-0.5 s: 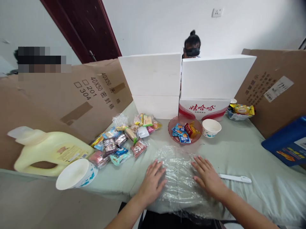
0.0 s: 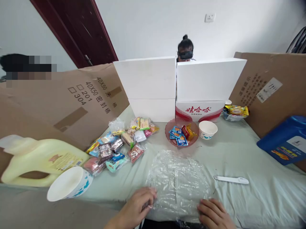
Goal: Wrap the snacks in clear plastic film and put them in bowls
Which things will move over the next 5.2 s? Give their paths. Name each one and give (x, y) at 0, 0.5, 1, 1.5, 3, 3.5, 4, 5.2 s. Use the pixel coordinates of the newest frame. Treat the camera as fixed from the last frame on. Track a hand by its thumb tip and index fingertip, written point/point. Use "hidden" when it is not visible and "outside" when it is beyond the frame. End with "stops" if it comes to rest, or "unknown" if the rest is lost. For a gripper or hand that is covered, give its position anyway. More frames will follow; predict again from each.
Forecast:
clear plastic film sheet: (178, 183) (178, 174) (179, 173) (180, 174) (178, 169) (187, 185) (195, 189) (191, 182)
left hand: (149, 204)/(151, 208) (157, 164)/(159, 162) (173, 175)/(176, 168) (161, 191)/(165, 177) (176, 172)/(176, 159) (181, 182)/(182, 176) (189, 196)/(195, 195) (187, 177)/(192, 172)
right hand: (203, 225)/(197, 220) (201, 172)/(198, 170) (189, 176)/(186, 167) (196, 199)/(192, 181) (178, 185)/(178, 165) (204, 212)/(198, 200) (213, 208)/(204, 208) (199, 191)/(196, 179)

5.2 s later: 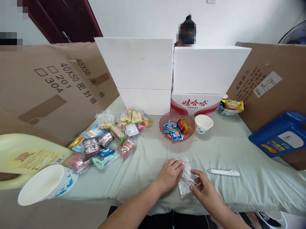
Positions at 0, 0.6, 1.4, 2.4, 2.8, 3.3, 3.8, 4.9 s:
clear plastic film sheet: (185, 177) (184, 179) (182, 170) (180, 170) (178, 186) (208, 114) hidden (206, 125)
green-edged wafer packets: (137, 116) (137, 116) (137, 116) (137, 116) (137, 116) (137, 116) (137, 116) (156, 140)
left hand: (181, 172)/(186, 167) (182, 173)/(187, 163) (172, 179)/(178, 161) (172, 174)/(175, 174) (170, 168)/(173, 170) (172, 169)/(174, 172) (173, 176)/(175, 171) (148, 141)/(148, 133)
right hand: (193, 186)/(190, 174) (188, 198)/(181, 180) (187, 169)/(183, 168) (176, 185)/(175, 163) (176, 195)/(174, 178) (204, 114)/(206, 110) (198, 109)/(199, 110) unknown

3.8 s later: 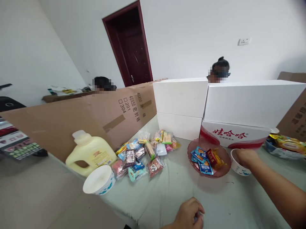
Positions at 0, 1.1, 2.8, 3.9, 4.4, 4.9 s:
green-edged wafer packets: (167, 137) (185, 167) (218, 224) (216, 223) (211, 169) (208, 167)
clear plastic film sheet: hidden (185, 167) outside (203, 224) (193, 219) (194, 218)
left hand: (201, 223)/(204, 217) (177, 166)/(178, 158) outside outside/(210, 212) (201, 176)/(212, 163) (213, 157)/(211, 153)

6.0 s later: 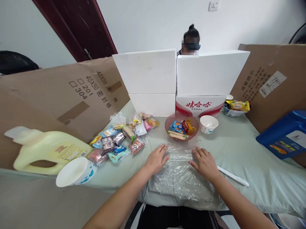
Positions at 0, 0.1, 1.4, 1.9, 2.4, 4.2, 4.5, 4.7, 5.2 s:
clear plastic film sheet: (179, 175) (179, 174) (181, 180) (188, 180) (180, 181) (193, 179) (190, 180) (186, 174) (184, 170)
left hand: (168, 156)/(168, 147) (166, 152)/(166, 144) (160, 166)/(162, 166) (173, 168)/(177, 166) (166, 199)/(172, 176) (185, 175)/(183, 164) (184, 185)/(189, 180) (179, 185)/(181, 167) (179, 172)/(183, 171)
right hand: (190, 161)/(192, 149) (188, 161)/(190, 148) (207, 174)/(206, 167) (199, 175)/(198, 165) (194, 201)/(191, 174) (217, 210)/(215, 205) unknown

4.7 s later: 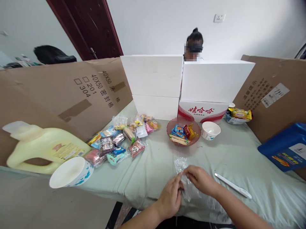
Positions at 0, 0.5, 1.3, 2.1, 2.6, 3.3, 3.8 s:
clear plastic film sheet: (187, 181) (186, 177) (184, 176) (185, 179) (185, 178) (182, 170) (178, 170)
left hand: (179, 192)/(183, 174) (180, 179)/(184, 177) (175, 166)/(178, 156) (182, 181)/(187, 171) (181, 182)/(187, 171) (178, 175)/(184, 173) (175, 172)/(179, 172)
right hand: (189, 174)/(184, 177) (181, 161)/(180, 161) (186, 211)/(181, 189) (183, 205)/(181, 198) (185, 198)/(183, 200) (183, 163)/(183, 165) (179, 188)/(177, 167)

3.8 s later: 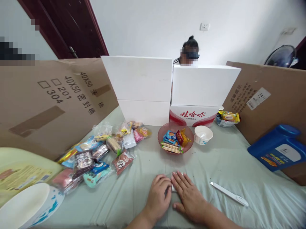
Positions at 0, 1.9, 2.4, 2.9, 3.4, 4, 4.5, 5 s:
yellow snack bars: (123, 130) (134, 126) (178, 184) (176, 182) (173, 183) (176, 186) (180, 186) (175, 190)
clear plastic film sheet: hidden (134, 126) (177, 183) (176, 182) (173, 183) (180, 207) (176, 198) (167, 198)
white utility knife: (229, 194) (219, 186) (216, 186) (198, 184) (232, 195) stops
left hand: (169, 186)/(174, 185) (133, 134)/(133, 125) (167, 187)/(177, 187) (168, 188)/(170, 185) (162, 181)/(166, 179) (144, 214)/(158, 215) (174, 195)/(180, 176) (165, 198)/(177, 180)
right hand: (174, 204)/(171, 179) (224, 198)/(219, 186) (218, 191)/(211, 184) (206, 191)/(195, 183) (183, 190)/(181, 180) (219, 209)/(211, 209) (185, 218)/(182, 219) (184, 198)/(184, 176)

